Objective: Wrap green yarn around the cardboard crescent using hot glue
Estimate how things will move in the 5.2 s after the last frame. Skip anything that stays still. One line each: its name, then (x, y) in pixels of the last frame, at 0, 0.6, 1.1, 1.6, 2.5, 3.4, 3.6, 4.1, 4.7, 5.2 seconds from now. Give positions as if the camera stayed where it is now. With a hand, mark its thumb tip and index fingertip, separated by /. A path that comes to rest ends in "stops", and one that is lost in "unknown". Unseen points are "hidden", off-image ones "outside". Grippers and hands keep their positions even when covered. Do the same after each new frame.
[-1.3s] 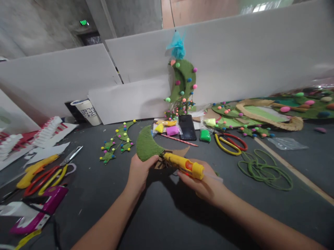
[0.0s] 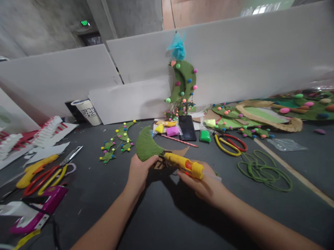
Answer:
cardboard crescent partly wrapped in green yarn: (153, 154) (153, 154) (149, 151) (152, 154) (164, 167) (165, 167) (165, 167) (166, 167) stops
yellow hot glue gun: (184, 166) (188, 162) (185, 168) (172, 201) stops
green yarn strand with a knotted end: (216, 174) (216, 174) (216, 174) (216, 174) hidden hidden hidden (201, 189) (202, 195) (196, 195)
left hand: (159, 156)/(154, 150) (159, 156)/(154, 150) (152, 152)/(149, 147) (156, 155)/(153, 149) (169, 168)/(165, 162) (174, 169)/(168, 162) (173, 168)/(166, 160) (174, 170)/(166, 159) (175, 170)/(163, 154) (176, 170)/(166, 154)
right hand: (179, 173)/(182, 179) (182, 168)/(181, 173) (180, 178)/(183, 179) (177, 185)/(173, 180) (183, 168)/(183, 169) (180, 171)/(182, 176) (180, 172)/(181, 174) (180, 172)/(181, 176) (178, 173)/(181, 176) (180, 173)/(184, 176)

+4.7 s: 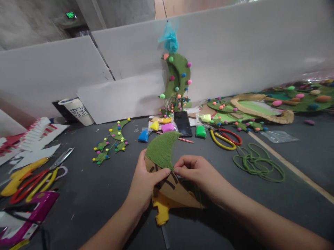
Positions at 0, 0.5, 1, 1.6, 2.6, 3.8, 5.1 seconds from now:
cardboard crescent partly wrapped in green yarn: (162, 167) (163, 167) (161, 167) (163, 165) (153, 161) (167, 163) (173, 167)
green yarn strand with a knotted end: (198, 193) (192, 192) (192, 192) (189, 187) (166, 171) stops
left hand: (171, 168)/(157, 152) (172, 169)/(161, 152) (170, 168)/(155, 152) (169, 165)/(163, 152) (160, 158)/(150, 145) (172, 167)/(156, 147) (172, 176)/(161, 142)
right hand: (173, 171)/(177, 175) (175, 171)/(180, 175) (173, 171)/(178, 174) (177, 171)/(180, 172) (178, 159)/(178, 157) (177, 171)/(181, 174) (178, 170)/(179, 173)

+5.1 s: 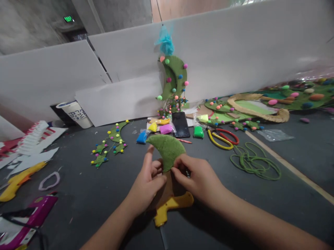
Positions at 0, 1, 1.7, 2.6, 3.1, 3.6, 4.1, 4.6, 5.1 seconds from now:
cardboard crescent partly wrapped in green yarn: (170, 168) (170, 169) (153, 155) (146, 151) (154, 156) stops
yellow hot glue gun: (165, 205) (165, 205) (165, 205) (174, 175) (179, 166) (179, 167) (180, 165) (181, 162) (182, 159)
left hand: (169, 177)/(158, 144) (167, 170)/(169, 153) (146, 155)/(145, 141) (139, 152)/(137, 137) (148, 158)/(147, 141) stops
right hand: (176, 170)/(176, 174) (175, 169)/(175, 172) (177, 177)/(172, 172) (167, 182)/(173, 182) (171, 173)/(180, 178) (170, 174)/(178, 178) (170, 171)/(177, 177) (172, 169)/(179, 176) (173, 165)/(179, 174)

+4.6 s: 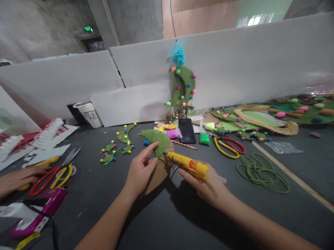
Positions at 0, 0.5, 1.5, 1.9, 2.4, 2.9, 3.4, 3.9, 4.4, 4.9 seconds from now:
cardboard crescent partly wrapped in green yarn: (163, 157) (163, 158) (165, 157) (174, 165) (175, 167) (177, 169) (177, 169) (178, 171) (177, 174) (177, 175)
yellow hot glue gun: (189, 165) (190, 163) (174, 211) stops
green yarn strand with a knotted end: (174, 171) (174, 171) (174, 171) (183, 158) (186, 166) (187, 162) (186, 163) (196, 176) (193, 177) (196, 179)
left hand: (157, 159)/(157, 144) (157, 159)/(157, 144) (157, 159)/(156, 144) (167, 168)/(169, 152) (168, 169)/(170, 153) (169, 170)/(172, 155) (168, 171)/(173, 156) (170, 173)/(174, 159) (172, 174)/(173, 163) (171, 177)/(176, 164)
right hand: (179, 172)/(186, 180) (182, 168)/(186, 177) (178, 185)/(174, 183) (182, 175)/(182, 179) (187, 166)/(185, 168) (187, 162)/(189, 165) (187, 162)/(191, 166) (186, 164)/(188, 164) (186, 167)/(189, 166) (184, 169)/(190, 174)

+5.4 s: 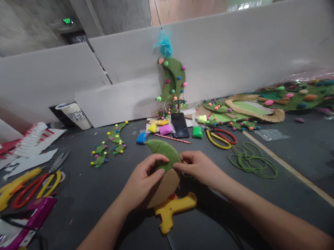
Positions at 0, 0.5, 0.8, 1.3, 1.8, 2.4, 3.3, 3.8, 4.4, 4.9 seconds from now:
cardboard crescent partly wrapped in green yarn: (169, 172) (167, 171) (167, 172) (167, 171) (163, 168) (147, 157) (148, 155) (150, 152) (153, 152) (153, 152)
yellow hot glue gun: (169, 209) (169, 209) (169, 209) (169, 209) (169, 209) (162, 204) (172, 171) (177, 155) (176, 159) (175, 161)
green yarn strand with a knotted end: (186, 175) (173, 170) (175, 169) (185, 173) (172, 168) (190, 150) stops
left hand: (164, 171)/(168, 163) (162, 172)/(164, 165) (163, 172)/(165, 166) (165, 171)/(167, 163) (158, 169)/(160, 163) (143, 158)/(145, 152) (144, 155)/(144, 149) (148, 153)/(149, 146) (150, 154)/(151, 148) (150, 154)/(152, 149)
right hand: (175, 166)/(183, 171) (174, 170)/(177, 171) (175, 167)/(179, 169) (176, 164)/(181, 168) (174, 167)/(176, 167) (174, 200)/(172, 191) unknown

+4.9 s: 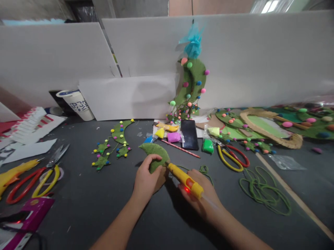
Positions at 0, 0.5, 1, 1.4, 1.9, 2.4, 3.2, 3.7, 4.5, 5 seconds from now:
cardboard crescent partly wrapped in green yarn: (162, 165) (162, 166) (162, 166) (163, 166) (162, 166) (163, 166) (164, 166) (153, 161) (175, 180) (176, 181)
yellow hot glue gun: (186, 181) (186, 181) (184, 183) (184, 183) (184, 183) (189, 177) (196, 170) (172, 202) (175, 209) (175, 209)
left hand: (159, 167)/(161, 161) (158, 167)/(160, 160) (158, 167)/(159, 160) (159, 167)/(160, 160) (159, 167)/(160, 159) (159, 167)/(160, 160) (159, 166)/(160, 160) (150, 160)/(150, 154) (168, 179)/(171, 172) (171, 179)/(172, 174)

